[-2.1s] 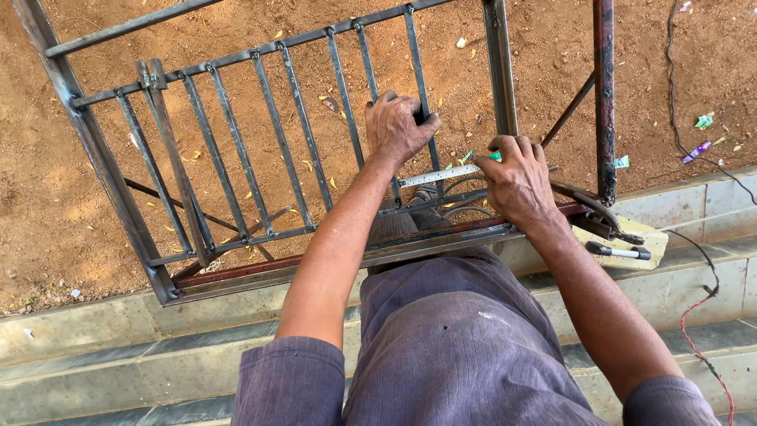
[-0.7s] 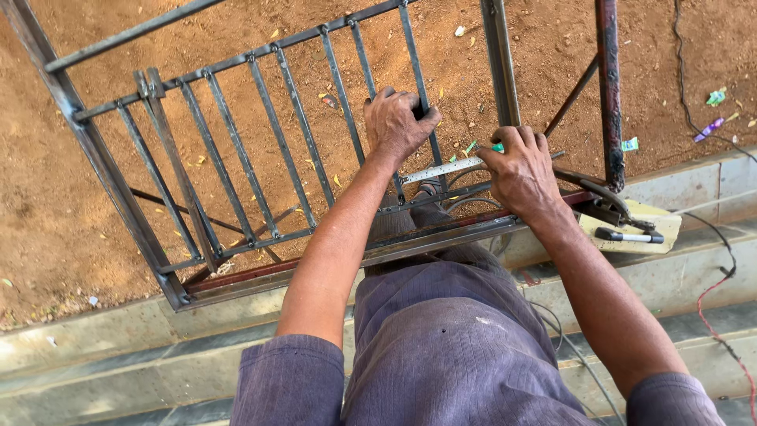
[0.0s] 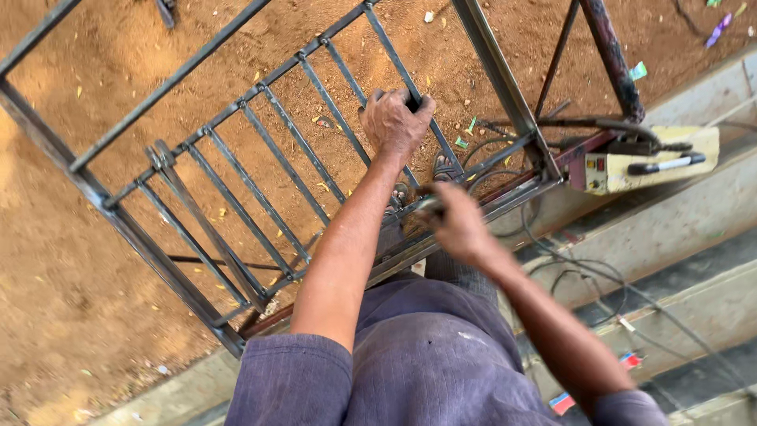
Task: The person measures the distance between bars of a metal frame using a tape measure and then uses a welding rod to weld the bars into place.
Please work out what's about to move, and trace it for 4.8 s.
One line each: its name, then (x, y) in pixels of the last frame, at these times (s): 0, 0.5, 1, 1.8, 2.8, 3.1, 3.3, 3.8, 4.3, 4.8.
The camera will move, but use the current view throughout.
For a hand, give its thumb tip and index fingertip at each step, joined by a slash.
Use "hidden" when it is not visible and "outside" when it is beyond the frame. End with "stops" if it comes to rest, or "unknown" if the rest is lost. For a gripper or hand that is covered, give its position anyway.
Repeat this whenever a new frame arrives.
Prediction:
white and green tape measure: (428, 208) (404, 204) (411, 212) stops
welding electrode holder with rod: (633, 143) (633, 143) (627, 142) (517, 353) (493, 360) (491, 364) (493, 365) (496, 367) (500, 369) (502, 369)
right hand: (423, 213)/(422, 191) (404, 205)/(415, 189) (614, 117)/(631, 154) (475, 338)/(535, 330) (454, 345)/(509, 334) (453, 349)/(508, 336) (453, 352)/(508, 337) (455, 352)/(510, 337) (457, 354)/(510, 338) (463, 356)/(515, 342)

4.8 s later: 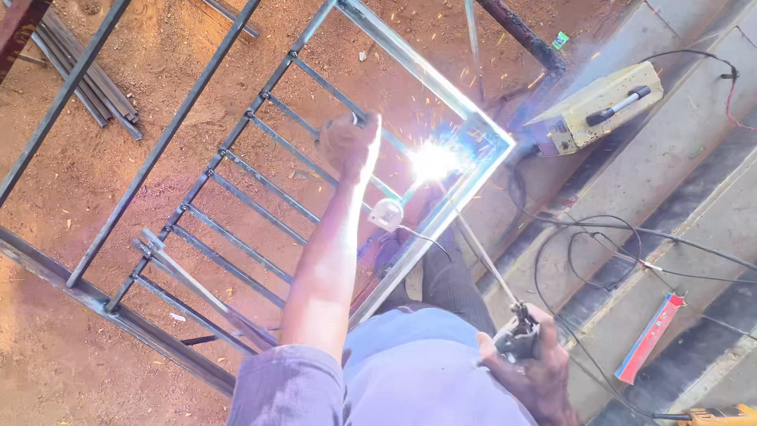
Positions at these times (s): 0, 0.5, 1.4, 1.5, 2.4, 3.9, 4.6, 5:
white and green tape measure: (386, 214) (386, 214) (386, 214) (386, 214) (371, 198) (434, 173) (205, 126) (78, 95)
welding electrode holder with rod: (519, 335) (550, 320) (613, 74) (595, 58) (574, 69) hidden hidden hidden
left hand: (372, 111)/(364, 127) (378, 112)/(371, 125) (355, 117)/(346, 131) (357, 119)/(338, 128) (393, 197)/(367, 177) (190, 259)/(179, 263) (91, 183)/(71, 184) outside
right hand: (484, 340)/(528, 308) (507, 319)/(554, 295) (557, 84)/(594, 71) (538, 70)/(581, 52) (531, 67)/(611, 48) (419, 145)/(426, 134) (250, 128)/(227, 90) (138, 102)/(118, 72)

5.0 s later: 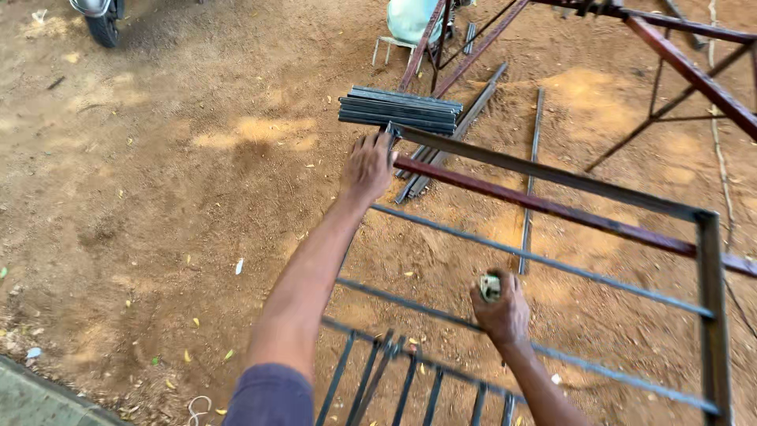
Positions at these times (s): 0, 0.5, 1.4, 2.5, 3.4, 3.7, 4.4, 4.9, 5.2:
white and green tape measure: (490, 288) (483, 325) (474, 294) outside outside outside outside outside outside
short square steel bar: hidden hidden (459, 221) outside outside outside outside stops
left hand: (395, 150)/(388, 132) (401, 112)/(394, 108) (474, 202)/(467, 196) outside outside outside outside stops
right hand: (473, 287)/(492, 273) (467, 321)/(486, 307) (458, 289)/(478, 272) outside outside outside unknown

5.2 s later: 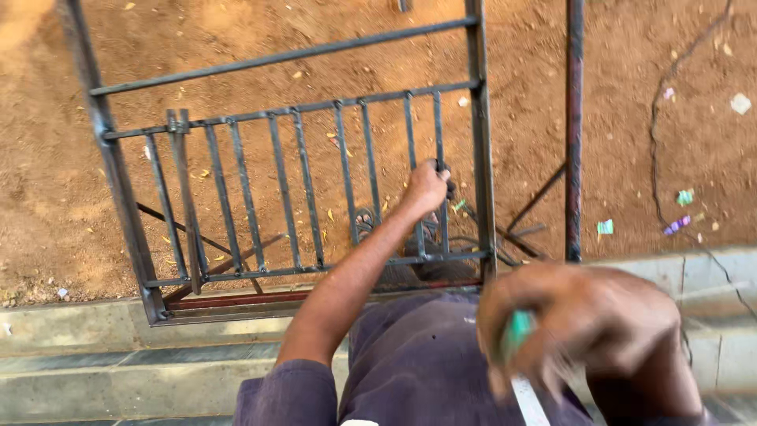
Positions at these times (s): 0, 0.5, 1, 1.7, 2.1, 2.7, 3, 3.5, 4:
white and green tape measure: (517, 331) (566, 125) (551, 99) (549, 100) (549, 99) (569, 109) (584, 198) (550, 224) (550, 224)
right hand: (548, 391)/(521, 389) (544, 138)/(540, 129) (533, 113)/(527, 110) (541, 115)/(529, 108) (542, 113)/(529, 107) (545, 124)/(543, 120) (566, 212)/(558, 207) (546, 238)/(531, 228) (548, 239)/(531, 228)

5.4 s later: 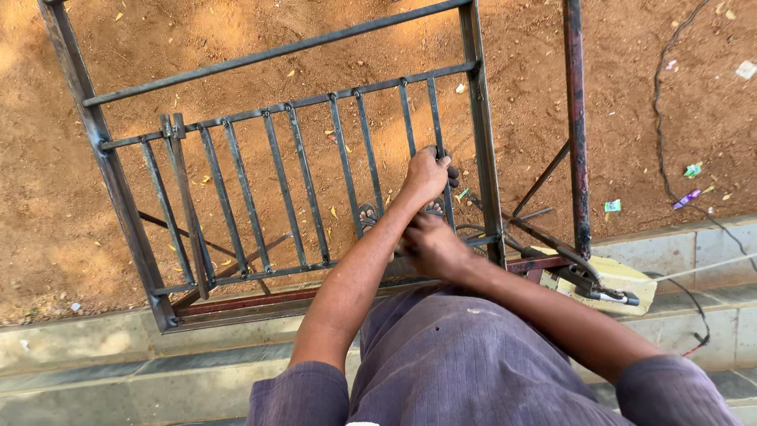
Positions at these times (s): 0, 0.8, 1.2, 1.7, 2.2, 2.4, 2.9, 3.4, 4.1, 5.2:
welding electrode holder with rod: (587, 284) (587, 284) (587, 284) (587, 284) (587, 284) (587, 284) (590, 279) (618, 260) (519, 239) (516, 238)
right hand: (402, 248)/(395, 231) (435, 82)/(448, 69) (422, 65)/(430, 66) (423, 68)/(435, 65) (506, 285)/(508, 281) (543, 276)/(534, 279) (587, 243)/(585, 251) (559, 262)/(648, 241) (479, 262)/(546, 203) (477, 258)/(539, 200)

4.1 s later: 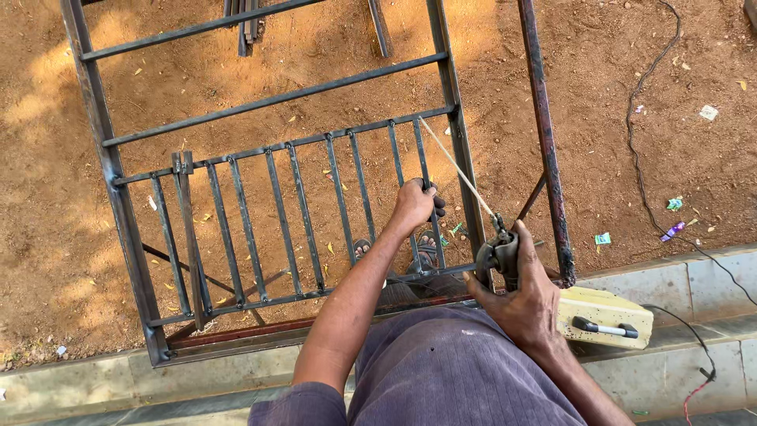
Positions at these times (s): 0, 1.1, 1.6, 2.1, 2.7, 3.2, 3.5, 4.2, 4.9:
white and green tape measure: (384, 279) (384, 279) (384, 279) (384, 279) (384, 279) (384, 279) (384, 279) (384, 279) (416, 272)
welding electrode holder with rod: (504, 254) (500, 253) (527, 246) (594, 286) (591, 295) (593, 295) (593, 298) (579, 298) (581, 299)
left hand: (435, 189)/(436, 188) (436, 185)/(435, 189) (437, 184)/(437, 185) (436, 183)/(436, 184) (433, 181)/(433, 182) (433, 179)/(430, 177) (433, 175)/(431, 176) (431, 188)/(422, 180) (412, 284)/(410, 245)
right hand: (470, 281)/(526, 222) (468, 277)/(520, 220) (486, 266)/(553, 219) (547, 273)/(613, 282) (561, 253)/(632, 293) (565, 252)/(627, 288) (574, 257)/(608, 278) (553, 268)/(575, 274) (440, 281)/(441, 248)

